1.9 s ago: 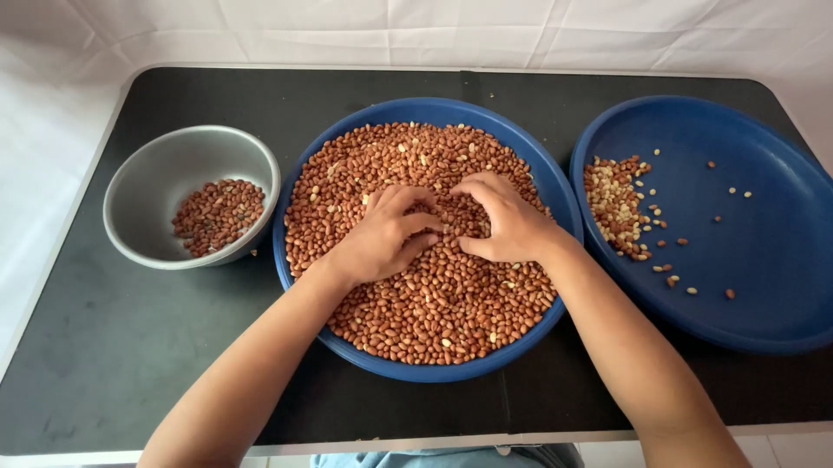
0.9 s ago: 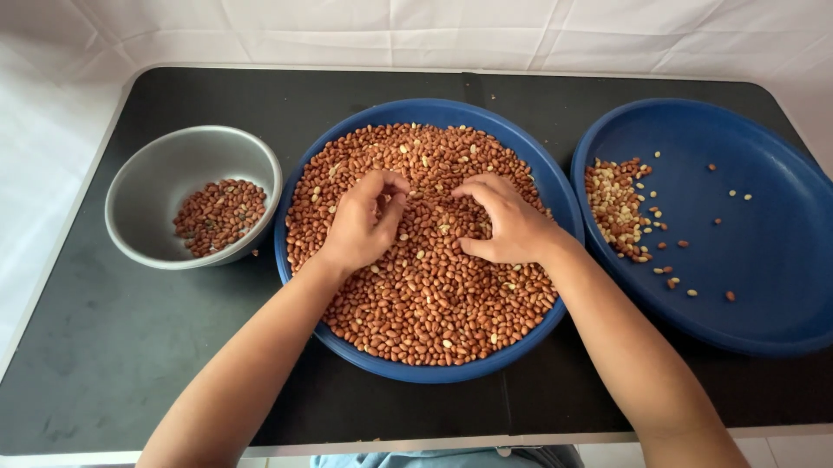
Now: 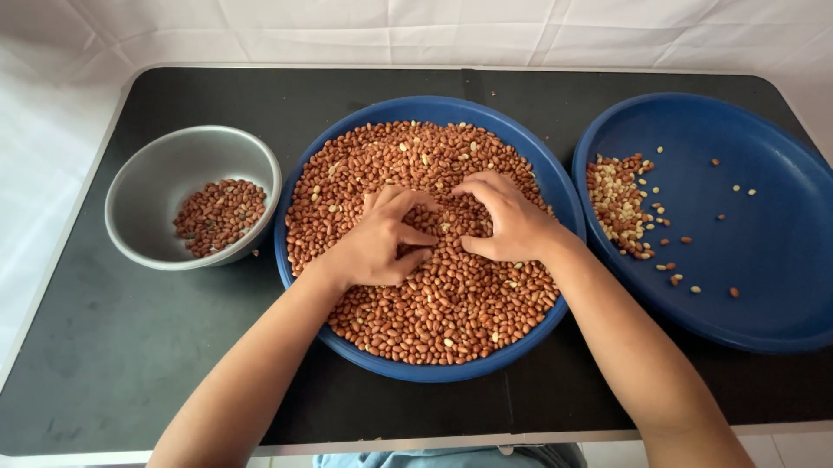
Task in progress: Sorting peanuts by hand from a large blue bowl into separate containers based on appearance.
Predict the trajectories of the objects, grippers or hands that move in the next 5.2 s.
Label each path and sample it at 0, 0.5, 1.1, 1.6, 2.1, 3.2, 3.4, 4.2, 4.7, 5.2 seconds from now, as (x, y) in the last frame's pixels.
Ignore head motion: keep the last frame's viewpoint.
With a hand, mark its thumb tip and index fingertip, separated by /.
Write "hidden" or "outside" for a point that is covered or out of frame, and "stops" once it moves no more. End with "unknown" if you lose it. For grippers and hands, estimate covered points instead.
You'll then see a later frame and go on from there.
small handful of reddish-brown peanuts: hidden hidden (378, 177) (359, 217) hidden hidden (348, 221) hidden hidden (343, 228)
left hand: (429, 256)/(436, 248) (434, 235)/(428, 232) (379, 173)/(387, 174) (382, 225)/(384, 220) (399, 256)/(408, 236) (386, 242)/(391, 235) (351, 202)/(359, 195) (374, 237)/(377, 230) (378, 255)/(381, 251) (351, 209)/(361, 211)

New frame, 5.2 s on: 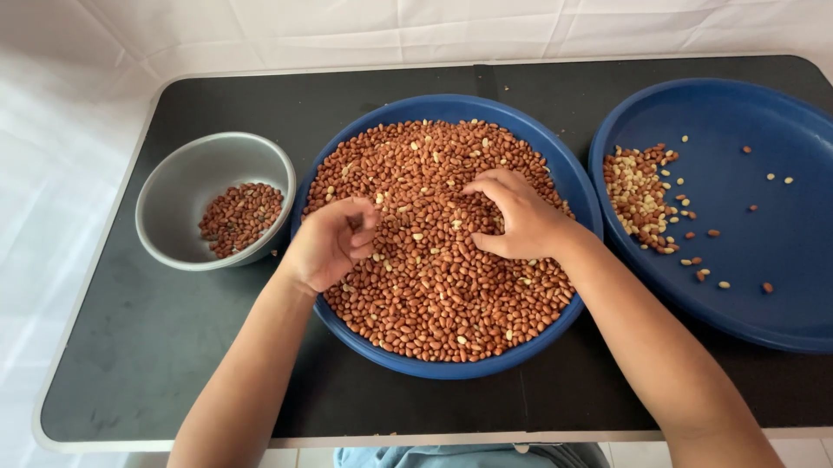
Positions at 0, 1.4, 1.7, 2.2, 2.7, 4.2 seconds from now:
small handful of reddish-brown peanuts: (355, 226) (365, 241) (374, 233) hidden hidden hidden
left hand: (363, 208)/(373, 210) (385, 226)/(393, 234) (378, 206)/(391, 227) (416, 251)/(426, 249) (415, 264)/(423, 260) (411, 256)/(414, 257)

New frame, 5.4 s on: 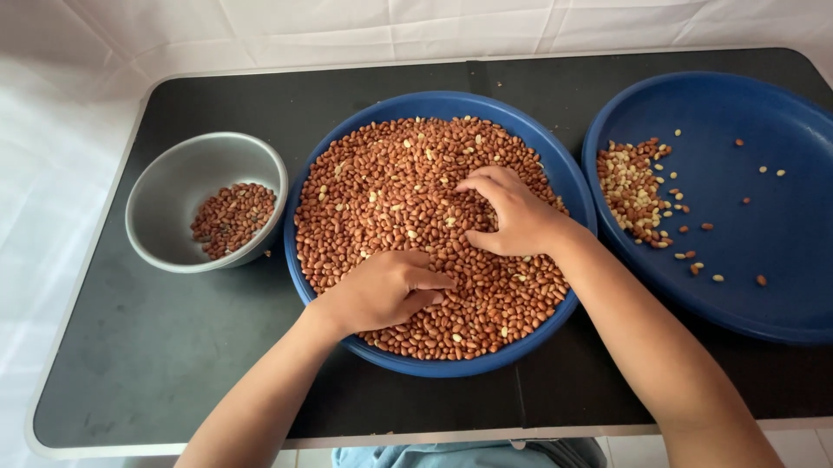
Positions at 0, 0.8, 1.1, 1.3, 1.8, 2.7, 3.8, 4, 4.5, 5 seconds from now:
left hand: (443, 295)/(453, 284) (454, 293)/(459, 287) (445, 300)/(452, 287) (442, 302)/(453, 286) (459, 285)/(464, 277) (438, 242)/(454, 247) (484, 251)/(493, 260) (334, 163)/(353, 168) (297, 172)/(269, 148) (450, 286)/(401, 173)

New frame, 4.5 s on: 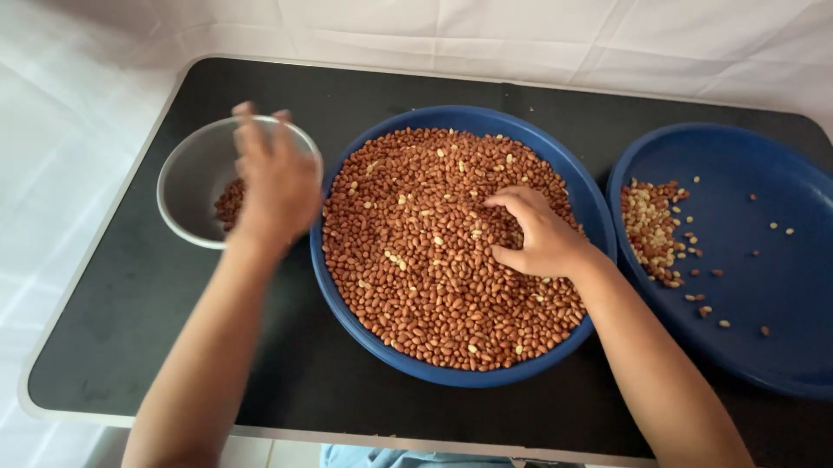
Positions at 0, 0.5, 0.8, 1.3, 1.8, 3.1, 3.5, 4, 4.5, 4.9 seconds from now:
left hand: (334, 164)/(310, 138) (476, 295)/(437, 180) (506, 296)/(486, 182) (463, 270)/(469, 184) (456, 264)/(465, 186) (446, 209)/(457, 153) (422, 173)/(416, 144) (477, 267)/(446, 172) (479, 250)/(444, 171) (477, 258)/(444, 175)
right hand: (494, 249)/(484, 206) (491, 236)/(483, 200) (503, 224)/(495, 191) (484, 258)/(475, 232) (481, 285)/(473, 271) (470, 279)/(458, 270) (486, 271)/(474, 259) (536, 240)/(521, 212) (522, 236)/(504, 211) (541, 289)/(536, 269)

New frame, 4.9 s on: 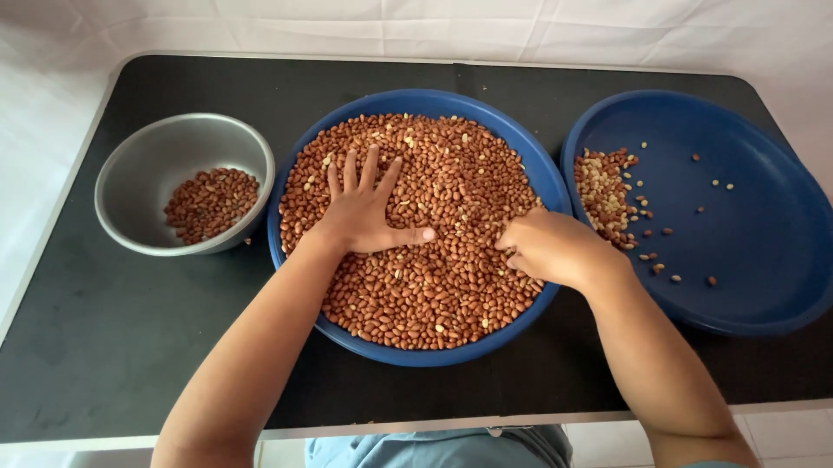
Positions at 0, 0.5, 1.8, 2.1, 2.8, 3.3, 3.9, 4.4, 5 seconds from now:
small handful of pale peanuts: hidden hidden (549, 183) hidden hidden hidden hidden hidden (525, 210)
left hand: (438, 241)/(400, 161) (437, 244)/(400, 161) (436, 244)/(400, 161) (434, 247)/(400, 163) (435, 226)/(406, 171) stops
right hand: (504, 265)/(498, 246) (510, 255)/(519, 259) (553, 187)/(537, 165) (514, 254)/(499, 243) (440, 325)/(432, 323) (500, 268)/(490, 282) (485, 325)/(505, 334) (492, 328)/(512, 333) (522, 200)/(511, 205)

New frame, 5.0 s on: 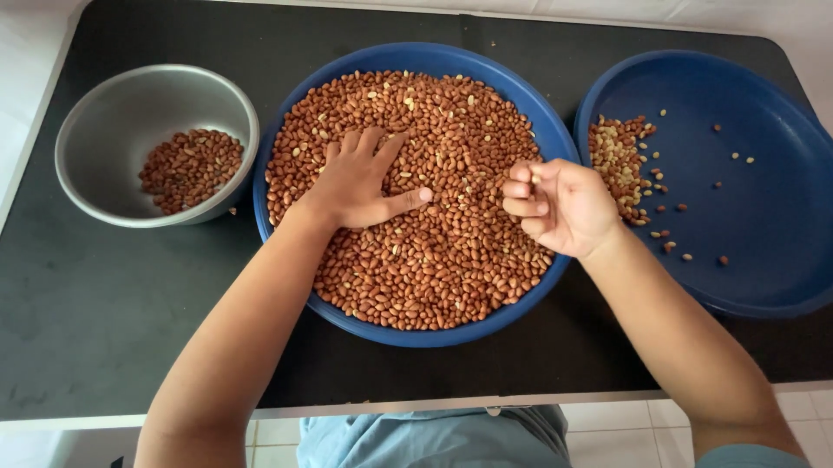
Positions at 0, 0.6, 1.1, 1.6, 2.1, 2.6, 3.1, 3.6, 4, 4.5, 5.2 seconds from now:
small handful of pale peanuts: (535, 181) hidden hidden hidden hidden hidden hidden hidden (530, 206) (519, 199) (506, 191)
right hand: (533, 170)/(520, 175) (452, 290)/(439, 267) (456, 270)/(442, 264) (490, 205)/(476, 213) (513, 200)/(494, 207) (503, 294)/(476, 274) (493, 273)/(470, 254) (496, 274)/(484, 267) (534, 197)/(516, 199) (440, 283)/(424, 264) (521, 156)/(477, 164)

